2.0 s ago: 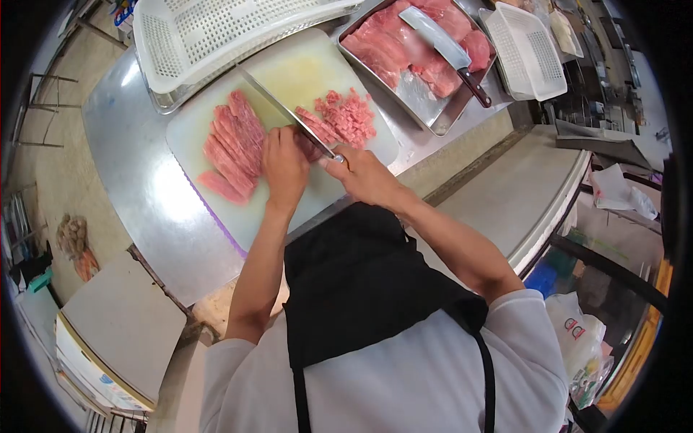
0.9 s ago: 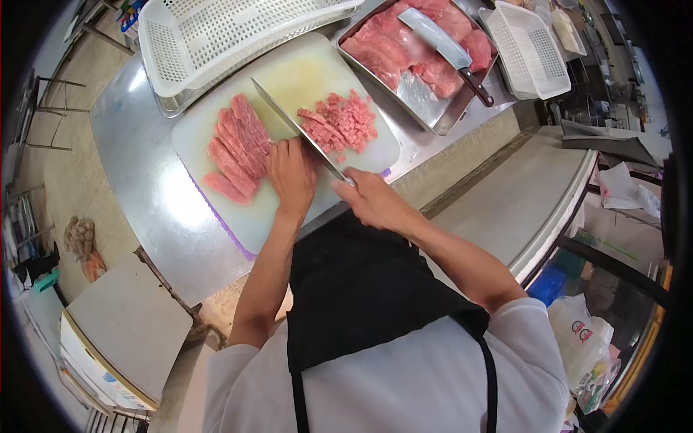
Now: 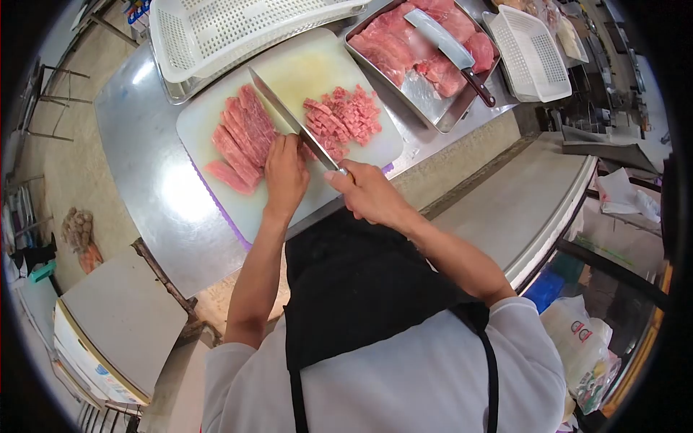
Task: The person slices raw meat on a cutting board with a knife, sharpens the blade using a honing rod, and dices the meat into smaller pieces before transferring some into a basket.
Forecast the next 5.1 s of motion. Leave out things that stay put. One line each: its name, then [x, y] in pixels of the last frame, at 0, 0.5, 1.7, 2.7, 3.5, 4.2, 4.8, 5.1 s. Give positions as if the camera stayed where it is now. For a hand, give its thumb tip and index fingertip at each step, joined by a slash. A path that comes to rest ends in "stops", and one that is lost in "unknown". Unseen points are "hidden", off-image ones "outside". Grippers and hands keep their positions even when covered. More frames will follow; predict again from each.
cleaver with light wooden handle: [298, 123] [300, 116] [432, 206] [387, 142] [360, 112] [339, 22] [391, 110] [352, 106]
batch of diced raw meat: [343, 119] [343, 119] [343, 119] [340, 126] [332, 108] outside [251, 2] [251, 2]
left hand: [296, 151]/[300, 141] [288, 153]/[280, 146] [297, 65]/[286, 47] [364, 170]/[354, 124] [363, 115]/[334, 91] outside [313, 66]/[303, 51] [284, 100]/[284, 85]
right hand: [328, 171]/[341, 184] [353, 176]/[356, 168] [425, 203]/[427, 189] [413, 207]/[417, 193] [388, 165]/[387, 175] [391, 65]/[377, 80] [423, 170]/[417, 159] [399, 163]/[396, 144]

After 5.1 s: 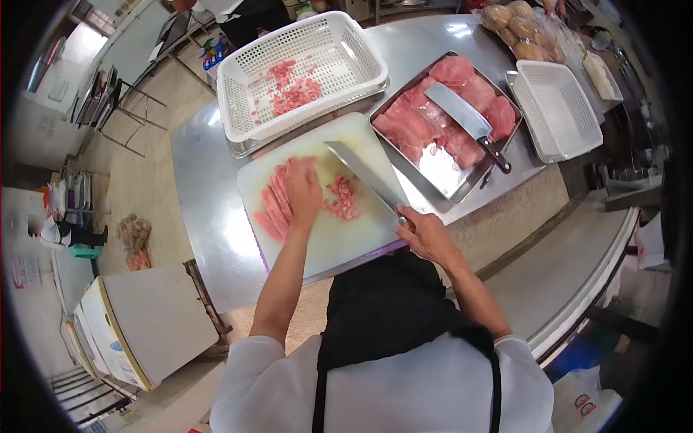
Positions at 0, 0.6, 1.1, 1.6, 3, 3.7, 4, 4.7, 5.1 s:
cleaver with light wooden handle: [368, 180] [397, 216] [400, 211] [402, 198] [382, 178] [347, 195] stops
left hand: [315, 172]/[316, 160] [353, 115]/[337, 115] [350, 120]/[337, 117] [348, 196]/[338, 182] [236, 142]/[235, 141] [253, 251]/[253, 252] [264, 257]/[266, 259] [249, 252]/[259, 255] [247, 249]/[262, 250]
right hand: [399, 230]/[401, 213] [428, 262]/[424, 262] [438, 252]/[436, 255] [432, 236]/[429, 243] [403, 229]/[401, 223] [410, 208]/[412, 198] [405, 199]/[408, 195] [406, 196]/[400, 198] [401, 229]/[403, 219]

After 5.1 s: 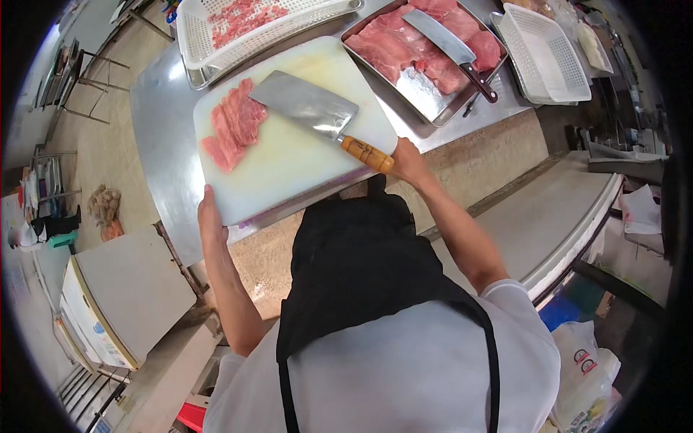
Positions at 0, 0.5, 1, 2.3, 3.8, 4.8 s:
cleaver with light wooden handle: [312, 109] [312, 109] [312, 109] [312, 109] [357, 95] [391, 85]
white cutting board: [292, 130] [294, 131] [295, 129] [293, 130] [326, 110] [326, 110]
metal tray of raw meat: [426, 53] [426, 53] [424, 51] [440, 42] stops
bunch of raw meat slices: [240, 114] [240, 114] [240, 114] [240, 114] [240, 114] [339, 92]
left hand: [205, 185]/[223, 186] [220, 190]/[229, 190] [228, 180]/[223, 178] [223, 179]/[215, 171] [263, 109]/[253, 97] [336, 64]/[322, 57]
right hand: [377, 155]/[379, 144] [391, 130]/[391, 137] [427, 106]/[409, 122] [498, 102]/[491, 106] [404, 144]/[403, 120] [421, 143]/[414, 127]

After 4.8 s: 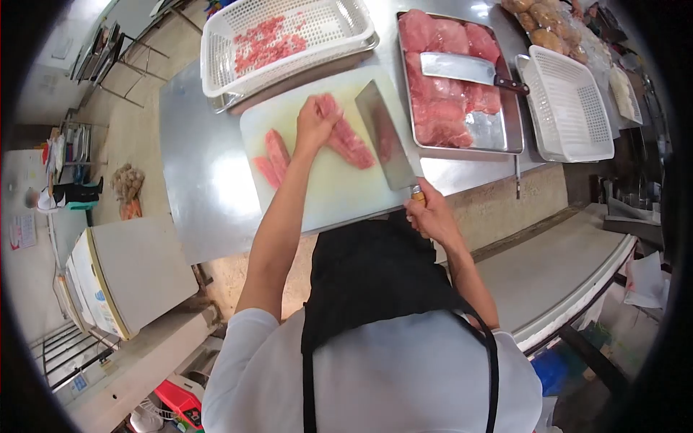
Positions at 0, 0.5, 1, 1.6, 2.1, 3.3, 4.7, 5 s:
cleaver with light wooden handle: [387, 139] [378, 129] [366, 128] [355, 139] [355, 140] [335, 133] [369, 118] [396, 122]
bunch of raw meat slices: [344, 133] [340, 144] [345, 143] [344, 144] [348, 147] [350, 143] [348, 140] [358, 125]
left hand: [340, 108]/[329, 98] [333, 130]/[311, 113] [320, 143]/[306, 128] [333, 143]/[328, 135] [335, 143]/[334, 133] [331, 145]/[330, 143] [339, 142]/[318, 129] [367, 141]/[357, 106]
right hand: [405, 201]/[404, 183] [405, 185]/[403, 161] [390, 184]/[390, 165] [388, 186]/[389, 179] [388, 185]/[397, 187] [363, 175]/[373, 168] [396, 170]/[405, 168] [413, 169]/[416, 176]

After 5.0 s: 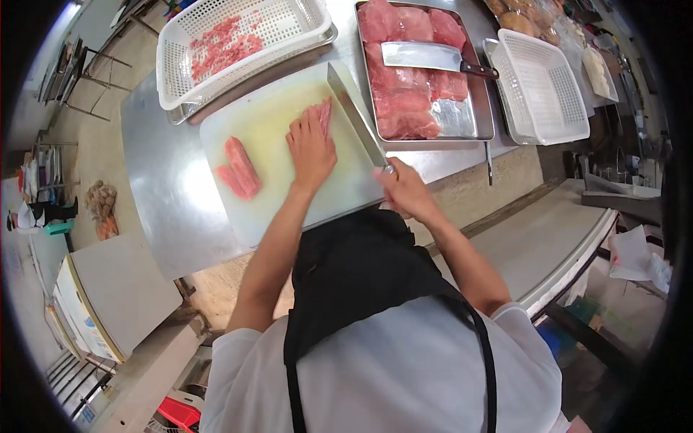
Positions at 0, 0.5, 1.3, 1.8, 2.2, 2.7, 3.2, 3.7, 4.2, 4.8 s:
cleaver with light wooden handle: [357, 119] [325, 140] [298, 134] [295, 134] [308, 121] [301, 127] [284, 131] [285, 139] [286, 147] [269, 146]
bunch of raw meat slices: [318, 123] [306, 148] [307, 149] [311, 148] [309, 146] [305, 152] stops
left hand: [328, 140]/[315, 105] [309, 167]/[299, 135] [299, 153]/[297, 143] [300, 152]/[295, 141] [299, 140]/[298, 131] [292, 147]/[290, 135] [292, 151]/[290, 144] [288, 158]/[286, 150] [286, 158]/[285, 154] [285, 170]/[282, 158]
right hand: [377, 168]/[381, 173] [360, 184]/[367, 183] [336, 171]/[348, 171] [330, 174]/[342, 170] [341, 162]/[356, 167] [336, 165]/[353, 171] [317, 165]/[334, 170] [320, 179]/[339, 184] [315, 186]/[333, 192] [297, 180]/[316, 179]

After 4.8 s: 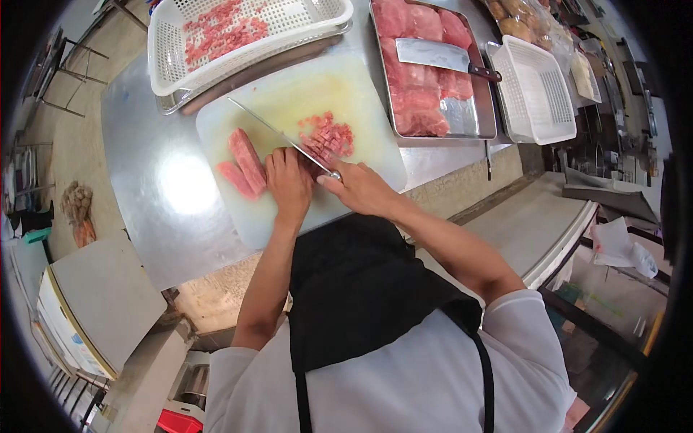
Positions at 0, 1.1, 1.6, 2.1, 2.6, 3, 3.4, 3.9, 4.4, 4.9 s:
cleaver with light wooden handle: [286, 139] [332, 127] [292, 123] [291, 126] [289, 129] [288, 137] [295, 147] [279, 141] [277, 137] [322, 134]
bunch of raw meat slices: [319, 146] [332, 135] [333, 130] [332, 130] [330, 131] [330, 131] [330, 131] [329, 133] [332, 135] [338, 138]
left hand: [299, 165]/[297, 152] [324, 156]/[306, 128] [304, 144]/[301, 133] [302, 149]/[299, 140] [300, 150]/[297, 144] [300, 156]/[298, 149] [294, 158]/[294, 149] [294, 169]/[294, 159] [297, 181]/[298, 173] [298, 171]/[288, 157]
right hand: [321, 176]/[335, 175] [372, 174]/[375, 176] [334, 160]/[340, 149] [330, 164]/[339, 157] [326, 168]/[338, 162] [325, 177]/[334, 168] [337, 185]/[347, 185] [318, 180]/[329, 176] [314, 184]/[329, 190] [363, 187]/[366, 175]

